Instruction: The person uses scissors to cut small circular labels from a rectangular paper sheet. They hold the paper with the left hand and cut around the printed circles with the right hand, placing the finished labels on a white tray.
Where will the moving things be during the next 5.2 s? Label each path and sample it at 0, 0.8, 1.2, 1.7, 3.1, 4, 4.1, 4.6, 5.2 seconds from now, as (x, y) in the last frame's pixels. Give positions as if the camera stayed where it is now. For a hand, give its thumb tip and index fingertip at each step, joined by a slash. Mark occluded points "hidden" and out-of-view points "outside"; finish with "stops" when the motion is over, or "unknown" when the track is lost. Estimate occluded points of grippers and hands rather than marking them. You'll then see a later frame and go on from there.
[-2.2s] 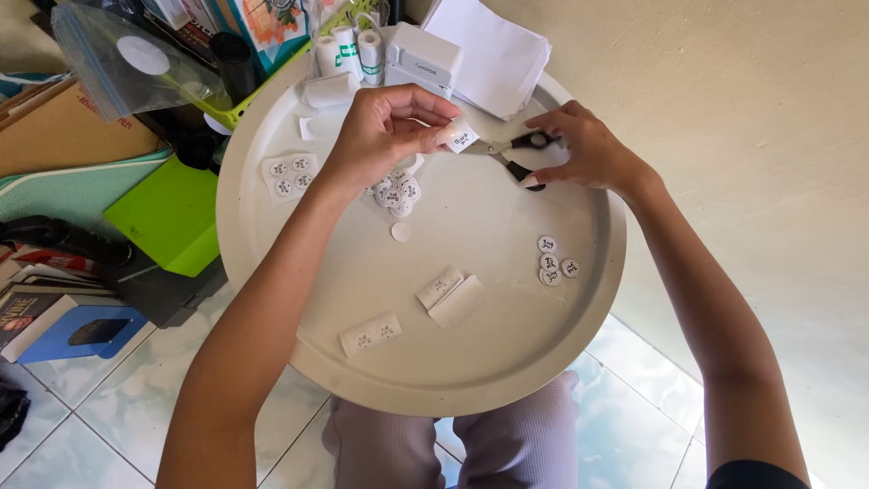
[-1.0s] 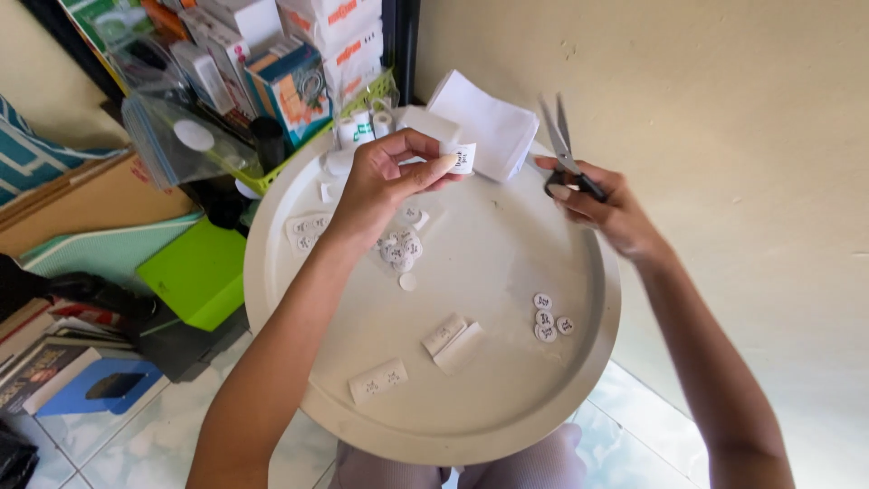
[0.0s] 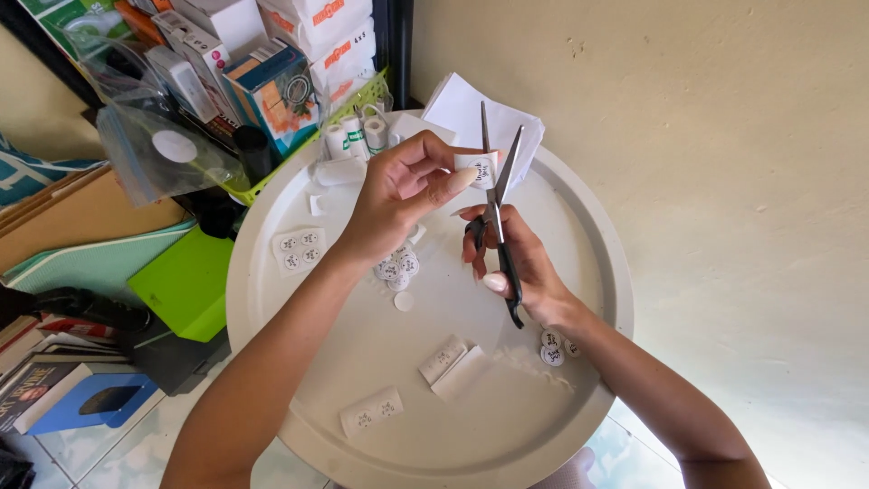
small white thank-you label: (478, 171) (481, 182) (480, 181) (478, 181) (462, 183) (452, 184) (457, 181) (450, 176) (448, 177)
left hand: (465, 182)/(459, 176) (469, 189)/(463, 183) (469, 191)/(463, 184) (468, 190)/(462, 184) (450, 190)/(444, 185) (434, 176)/(430, 177) (434, 179)/(437, 177) (450, 186)/(423, 189) (449, 184)/(419, 191)
right hand: (489, 288)/(464, 218) (484, 280)/(471, 221) (478, 279)/(473, 224) (478, 277)/(474, 220) (479, 282)/(471, 230) (479, 276)/(472, 235) stops

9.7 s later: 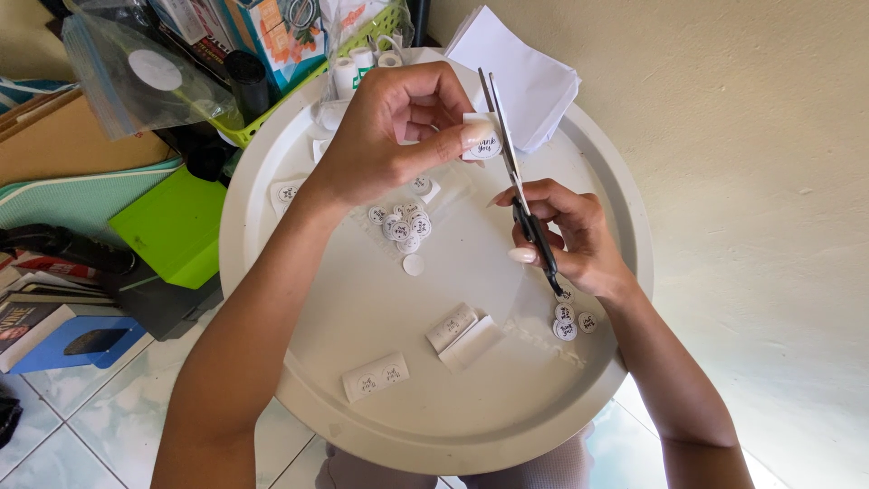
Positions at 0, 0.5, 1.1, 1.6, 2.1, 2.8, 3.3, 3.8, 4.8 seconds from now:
small white thank-you label: (481, 137) (503, 122) (506, 136) (504, 134) (505, 135) (498, 132) (497, 130) (495, 129) (488, 128)
left hand: (489, 133)/(460, 138) (507, 137)/(474, 150) (516, 151)/(484, 167) (511, 148)/(477, 163) (509, 147)/(475, 158) (503, 141)/(476, 151) (502, 138)/(475, 148) (499, 137)/(473, 145) (488, 130)/(469, 137)

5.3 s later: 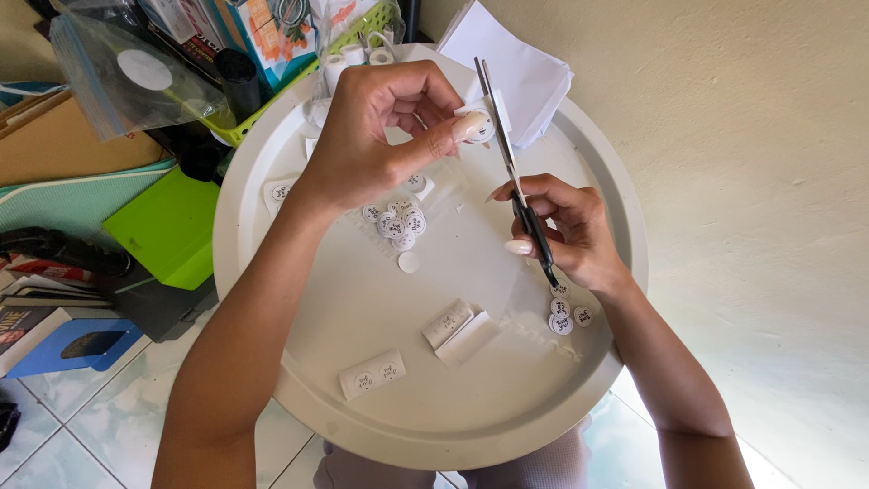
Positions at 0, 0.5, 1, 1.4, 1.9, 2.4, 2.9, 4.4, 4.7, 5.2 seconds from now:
black-handled scissors: (515, 177) (513, 178) (512, 179) (511, 181) (516, 180) (528, 191) (527, 190) (524, 192) stops
small white thank-you label: (475, 125) (471, 124) (469, 124) (467, 127) (495, 119) (514, 155) (509, 152) (503, 150) stops
left hand: (477, 126)/(458, 133) (474, 123)/(452, 136) (473, 121)/(454, 131) (471, 120)/(449, 133) (502, 131)/(474, 150) (525, 165)/(487, 186) (520, 165)/(486, 182) (511, 162)/(480, 180) (508, 162)/(480, 180) (502, 159)/(478, 177)
right hand: (506, 244)/(500, 200) (506, 244)/(499, 203) (508, 246)/(504, 201) (507, 247)/(508, 199) (491, 253)/(497, 203) (498, 262)/(498, 201) (499, 263)/(502, 209) (500, 265)/(504, 222) stops

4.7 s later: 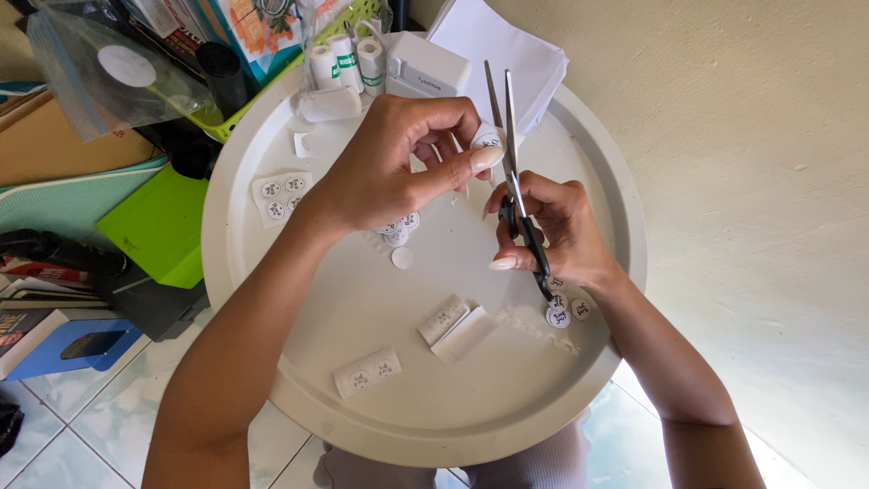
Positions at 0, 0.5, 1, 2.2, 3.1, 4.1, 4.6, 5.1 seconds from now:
small white thank-you label: (487, 143) (485, 143) (481, 142) (477, 139) (475, 135) (470, 135) (468, 134) (484, 130)
left hand: (496, 154)/(468, 174) (490, 151)/(466, 170) (489, 149)/(464, 167) (481, 138)/(460, 159) (476, 132)/(456, 153) (471, 132)/(455, 148) (468, 129)/(450, 146) (490, 138)/(461, 156)

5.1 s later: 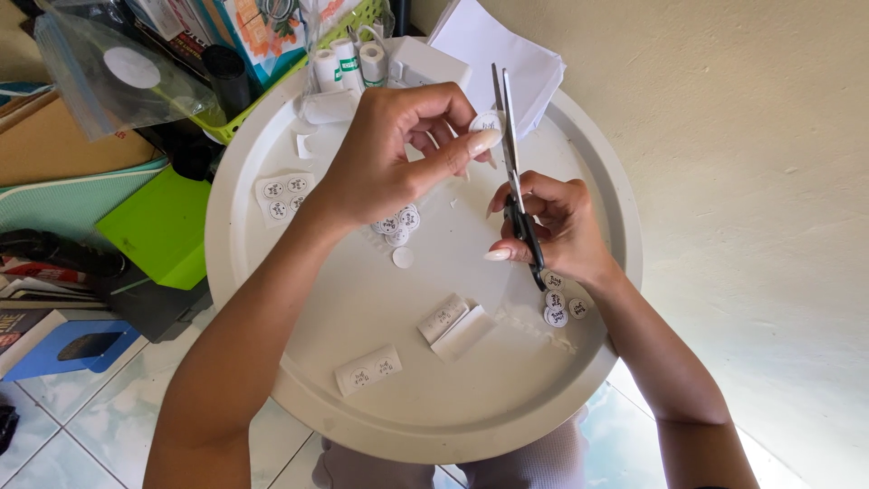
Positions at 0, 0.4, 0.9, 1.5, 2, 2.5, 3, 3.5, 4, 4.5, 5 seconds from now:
small white thank-you label: (486, 130) (491, 139) (491, 142) (488, 145) (488, 142) (485, 142) (483, 139) (482, 138) (479, 137) (477, 136) (405, 179)
left hand: (492, 138)/(464, 156) (495, 147)/(474, 168) (497, 149)/(476, 168) (495, 152)/(471, 170) (494, 148)/(468, 165) (491, 146)/(467, 162) (486, 141)/(465, 159) (484, 138)/(463, 155) (479, 135)/(463, 150) (479, 133)/(463, 149) (387, 180)/(389, 191)
right hand: (491, 255)/(499, 216) (496, 254)/(501, 216) (492, 256)/(499, 218) (493, 257)/(501, 220) (495, 256)/(502, 220) (493, 254)/(503, 220) (492, 255)/(504, 221) (492, 257)/(504, 222) (490, 256)/(505, 223) (488, 255)/(505, 223) (502, 242)/(526, 236)

